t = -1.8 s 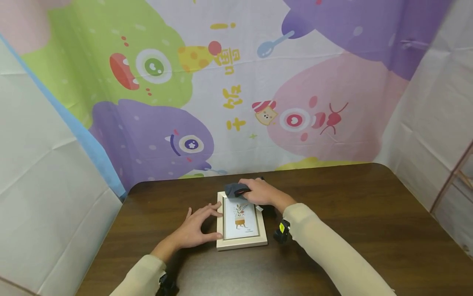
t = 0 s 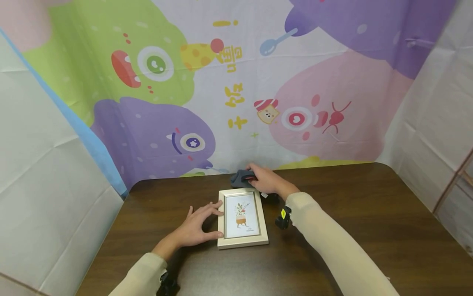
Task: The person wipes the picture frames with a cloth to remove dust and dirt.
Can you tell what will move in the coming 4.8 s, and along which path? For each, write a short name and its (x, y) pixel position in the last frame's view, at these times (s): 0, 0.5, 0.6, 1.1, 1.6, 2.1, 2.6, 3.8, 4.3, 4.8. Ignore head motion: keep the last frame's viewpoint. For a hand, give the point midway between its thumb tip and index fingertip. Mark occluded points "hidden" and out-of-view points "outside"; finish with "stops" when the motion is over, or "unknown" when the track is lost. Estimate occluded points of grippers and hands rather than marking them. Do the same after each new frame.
dark gray cleaning cloth: (244, 178) (243, 180) (244, 180) (242, 179) (235, 180) (225, 183) (220, 184) (233, 181) (240, 180) (238, 181)
right hand: (243, 175) (243, 179) (243, 179) (241, 176) (235, 177) (224, 184) (220, 184) (232, 177) (239, 175) (238, 176)

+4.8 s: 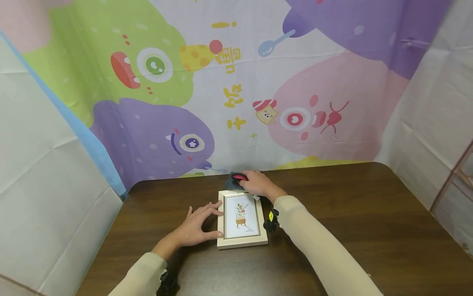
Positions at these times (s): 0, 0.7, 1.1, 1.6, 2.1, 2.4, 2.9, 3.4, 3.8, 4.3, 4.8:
dark gray cleaning cloth: (237, 181) (227, 183) (221, 186) (218, 188) (219, 187) (225, 185) (243, 181) (245, 180) (251, 175) (257, 179) (255, 192)
right hand: (237, 176) (226, 180) (220, 185) (218, 187) (219, 186) (225, 184) (241, 177) (244, 177) (249, 170) (256, 174) (255, 187)

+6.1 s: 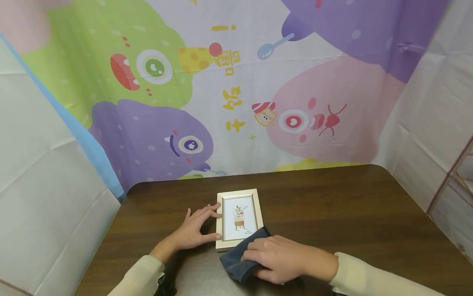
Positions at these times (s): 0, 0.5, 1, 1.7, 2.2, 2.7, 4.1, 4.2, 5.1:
dark gray cleaning cloth: (248, 257) (251, 265) (253, 268) (253, 269) (257, 271) stops
left hand: (221, 222) (221, 222) (221, 222) (221, 220) (217, 221) (209, 223) (221, 254) (223, 257) (243, 282)
right hand: (244, 262) (240, 282) (240, 288) (239, 284) (249, 268) (261, 249) (264, 207) (264, 208) (255, 214)

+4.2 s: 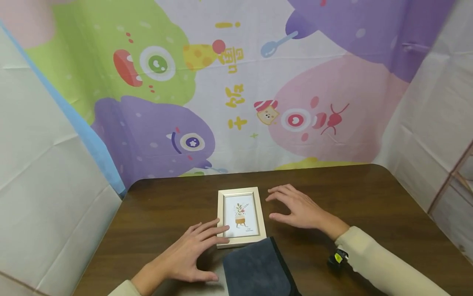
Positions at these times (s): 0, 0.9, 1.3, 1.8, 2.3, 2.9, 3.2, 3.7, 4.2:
dark gray cleaning cloth: (258, 269) (258, 269) (258, 269) (258, 269) (259, 269) (260, 270) (261, 270) (261, 268) (245, 258)
left hand: (224, 254) (243, 279) (247, 280) (253, 286) (254, 286) (250, 275) (246, 269) (250, 262) (237, 247)
right hand: (265, 206) (256, 212) stops

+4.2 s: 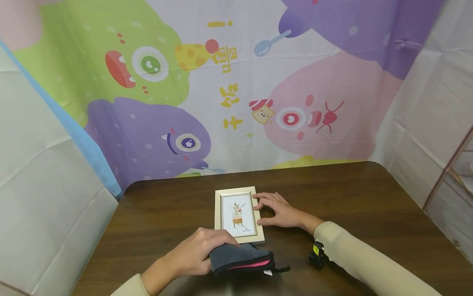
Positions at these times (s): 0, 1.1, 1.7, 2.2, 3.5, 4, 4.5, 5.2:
dark gray cleaning cloth: (241, 258) (201, 222) (196, 198) (200, 190) (217, 199) (217, 200) (217, 209) (217, 229)
left hand: (233, 247) (194, 214) (184, 193) (190, 187) (216, 202) (216, 204) (214, 212) (213, 233)

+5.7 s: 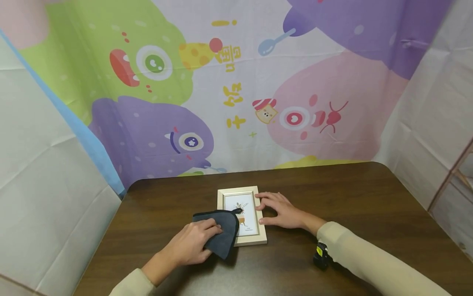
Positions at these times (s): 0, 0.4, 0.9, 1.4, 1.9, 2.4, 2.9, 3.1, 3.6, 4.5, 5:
dark gray cleaning cloth: (220, 230) (219, 226) (220, 212) (220, 204) (220, 198) (221, 203) (219, 218) (219, 226) (220, 234) (219, 212) (219, 197)
left hand: (216, 234) (217, 229) (217, 215) (218, 207) (219, 201) (218, 207) (216, 223) (217, 231) (216, 239) (218, 216) (218, 201)

